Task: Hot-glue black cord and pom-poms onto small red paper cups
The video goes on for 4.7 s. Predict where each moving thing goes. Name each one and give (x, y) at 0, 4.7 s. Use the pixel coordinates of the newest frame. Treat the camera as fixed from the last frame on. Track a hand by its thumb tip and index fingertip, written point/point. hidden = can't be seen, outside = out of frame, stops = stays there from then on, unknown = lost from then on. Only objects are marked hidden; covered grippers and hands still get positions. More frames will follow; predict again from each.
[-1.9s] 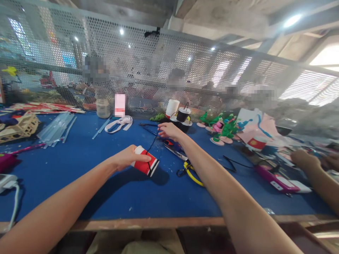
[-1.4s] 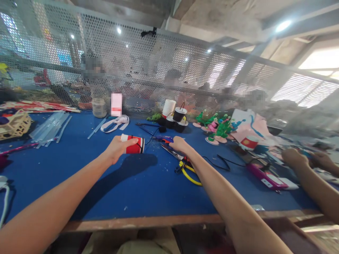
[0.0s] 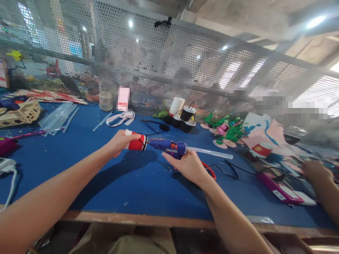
left hand: (142, 136)/(141, 139) (146, 143)/(140, 148)
right hand: (164, 153)/(166, 157) (171, 153)/(177, 160)

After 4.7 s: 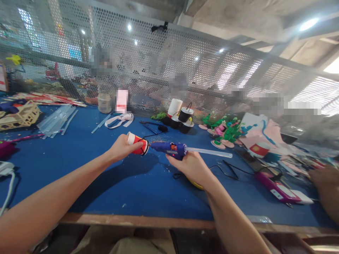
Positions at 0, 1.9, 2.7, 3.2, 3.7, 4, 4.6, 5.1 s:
blue hot glue gun: (172, 149) (174, 148) (173, 147) (170, 152) (171, 150) (172, 147) (168, 152) (175, 142)
right hand: (169, 154)/(174, 161) (170, 154)/(177, 160) (170, 153)/(177, 160) (168, 157)/(171, 163) (170, 156)/(174, 162) (170, 152)/(175, 160) (168, 157)/(173, 163) (169, 151)/(173, 153)

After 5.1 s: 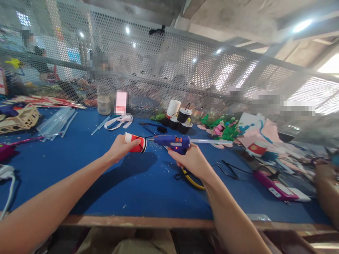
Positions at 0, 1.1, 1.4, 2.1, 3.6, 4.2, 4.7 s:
small red paper cup: hidden (136, 144) (139, 145) (146, 154) stops
black cord: hidden (146, 141) (149, 144) (155, 157) (155, 151) (156, 152) (156, 154)
blue hot glue gun: (174, 143) (182, 144) stops
scissors with red and yellow handles: (186, 173) (184, 163) (184, 169) (199, 169) stops
right hand: (168, 151)/(172, 153) (167, 152)/(170, 152) (164, 154)/(165, 156) (149, 145)/(145, 144) (159, 142)/(158, 140) (158, 143)/(156, 141) (158, 144)/(155, 142)

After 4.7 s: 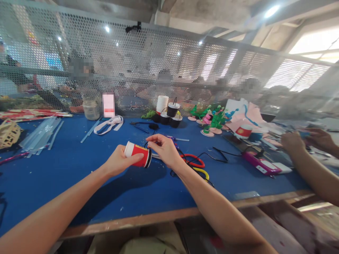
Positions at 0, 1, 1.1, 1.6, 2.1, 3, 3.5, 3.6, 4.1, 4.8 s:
small red paper cup: (138, 155) (138, 154) (138, 154) (137, 154) (137, 154) (135, 151) (133, 151) (133, 152) (133, 151) (128, 148)
black cord: (148, 153) (148, 154) (148, 155) (147, 155) (148, 154) (145, 150) (142, 149) (142, 154) (142, 147) (137, 144)
blue hot glue gun: (173, 140) (173, 140) (173, 140) (173, 140) (173, 140) (173, 140) (173, 140) (173, 140) (167, 140) (164, 130)
left hand: (144, 158)/(142, 158) (143, 155)/(141, 158) (143, 154)/(141, 157) (144, 155)/(140, 156) (143, 153)/(142, 155) (141, 149)/(142, 149) (141, 149)/(139, 152) (141, 149)/(139, 153) (139, 148)/(135, 155) (134, 145)/(131, 151)
right hand: (149, 143)/(146, 141) (147, 145)/(145, 144) (147, 146)/(145, 144) (146, 146)/(145, 144) (146, 147)/(145, 144) (144, 143)/(148, 150) (147, 144)/(138, 143) (144, 147)/(134, 143) (168, 136)/(167, 138) (159, 137)/(161, 140)

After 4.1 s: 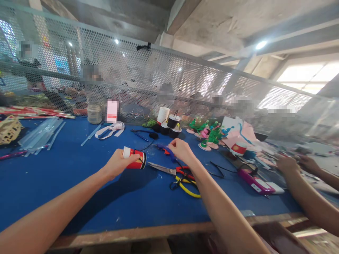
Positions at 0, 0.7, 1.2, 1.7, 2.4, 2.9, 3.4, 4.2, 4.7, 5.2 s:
small red paper cup: (135, 158) (130, 154) (127, 156) (128, 159) stops
black cord: (144, 155) (139, 152) (136, 155) (135, 158) stops
blue hot glue gun: (167, 150) (166, 140) (159, 157) (156, 160) (156, 161) (155, 161) (156, 159) stops
left hand: (141, 156)/(136, 162) (136, 152)/(132, 158) (134, 152)/(129, 157) (134, 156)/(127, 161) stops
right hand: (169, 146)/(168, 148) (161, 147)/(162, 150) (155, 162)/(155, 167) (155, 165)/(156, 170) (156, 166)/(159, 172) (157, 167)/(160, 173) (156, 166)/(160, 170) stops

